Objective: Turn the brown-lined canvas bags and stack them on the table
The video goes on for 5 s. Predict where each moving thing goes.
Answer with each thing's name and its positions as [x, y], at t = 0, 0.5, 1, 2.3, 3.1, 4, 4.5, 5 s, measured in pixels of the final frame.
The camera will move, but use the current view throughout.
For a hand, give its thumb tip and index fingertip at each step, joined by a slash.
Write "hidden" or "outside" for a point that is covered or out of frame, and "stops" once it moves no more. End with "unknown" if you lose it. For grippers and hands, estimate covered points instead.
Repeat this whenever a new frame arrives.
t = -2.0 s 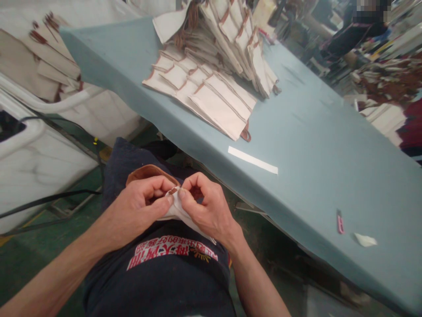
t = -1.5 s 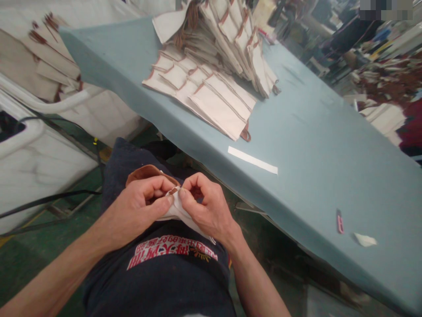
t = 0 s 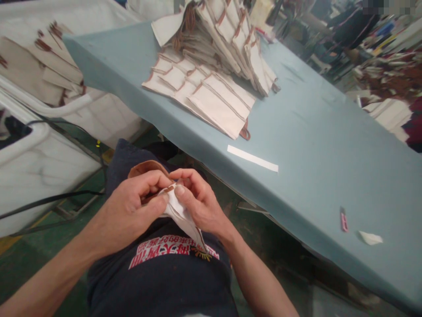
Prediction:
brown-lined cream canvas bag: [167, 201] [164, 204] [164, 202] [169, 205] [171, 209] [173, 205] stops
left hand: [173, 193]/[173, 203] [163, 195]/[164, 206] [160, 195]/[165, 205] [166, 193]/[169, 198] [170, 199]/[167, 207] [174, 203]/[168, 212] [174, 204]/[169, 212] [176, 208]/[169, 216]
right hand: [168, 188]/[169, 178] [164, 192]/[157, 189] [166, 191]/[176, 200] [177, 198]/[180, 202] [179, 198]/[182, 205] [177, 203]/[182, 210] [178, 204]/[183, 210] [177, 207]/[181, 214]

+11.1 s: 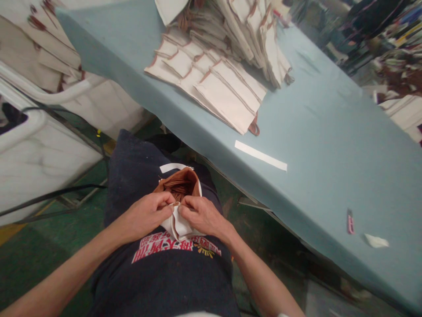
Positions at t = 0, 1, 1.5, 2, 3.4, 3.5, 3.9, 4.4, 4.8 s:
brown-lined cream canvas bag: [178, 203] [174, 200] [180, 201] [180, 199] [170, 192] [171, 192] [168, 191] [164, 191] [159, 194]
long white strip: [183, 224] [180, 222] [185, 219] [194, 213] [192, 194] [192, 194] [187, 196] [187, 198] [189, 218]
left hand: [176, 209]/[172, 215] [174, 208]/[171, 218] [172, 201]/[171, 210] [192, 193]/[171, 209] [181, 179]/[173, 199] [181, 178]/[173, 200] [181, 180]/[167, 201] [179, 178]/[175, 192] [172, 176]/[168, 190]
right hand: [180, 209]/[185, 216] [179, 208]/[182, 216] [186, 202]/[194, 210] [189, 198]/[198, 203] [180, 186]/[192, 193] [181, 188]/[192, 193] [177, 191]/[188, 192] [182, 197]/[190, 199] [200, 228]/[202, 240]

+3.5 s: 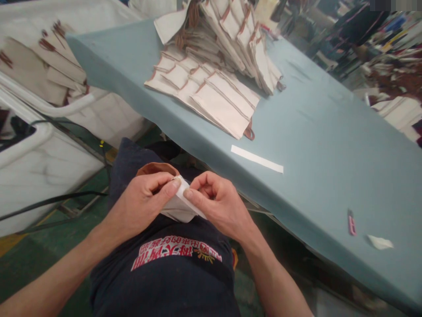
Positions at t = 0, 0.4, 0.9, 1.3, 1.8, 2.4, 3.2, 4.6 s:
brown-lined cream canvas bag: [169, 195] [167, 195] [162, 195] [158, 198] [181, 213] [172, 213] [172, 212] hidden
long white strip: [189, 197] [185, 199] [185, 202] [188, 222] [190, 247] [168, 242] [175, 244] [175, 240]
left hand: [179, 182]/[172, 203] [179, 184]/[166, 204] [177, 182]/[173, 196] [170, 180]/[167, 193] [191, 205]/[167, 227] [173, 204]/[148, 222] [175, 200]/[150, 215] unknown
right hand: [178, 191]/[189, 196] [175, 195]/[186, 196] [180, 201]/[188, 203] [199, 231]/[201, 244] [158, 241]/[166, 185] [146, 221]/[194, 207] [154, 219]/[176, 200] [150, 209]/[169, 210]

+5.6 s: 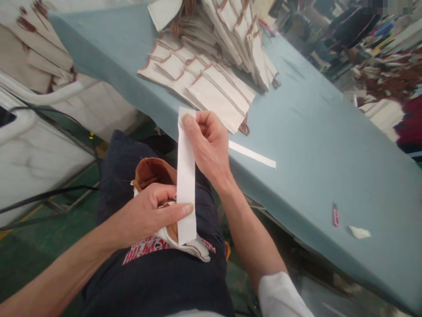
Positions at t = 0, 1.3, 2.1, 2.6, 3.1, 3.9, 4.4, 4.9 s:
brown-lined cream canvas bag: [164, 204] [156, 205] [158, 203] [156, 202] [147, 205] [149, 202] [154, 196] [154, 196]
long white strip: [187, 176] [216, 193] [183, 197] [179, 202] [177, 204] [170, 212] [169, 206] [168, 202]
left hand: [197, 209]/[194, 216] [184, 216]/[162, 231] [183, 193]/[173, 206] [182, 192]/[178, 204] [164, 205]/[175, 189] [168, 201]/[154, 214] [171, 187]/[157, 207] [168, 186]/[153, 205]
right hand: [177, 109]/[188, 127] [259, 164]/[263, 169] [189, 209]/[189, 197] [177, 197]/[171, 195] [181, 186]/[182, 190] [160, 204]/[171, 212] [157, 195]/[172, 202] [163, 194]/[173, 201]

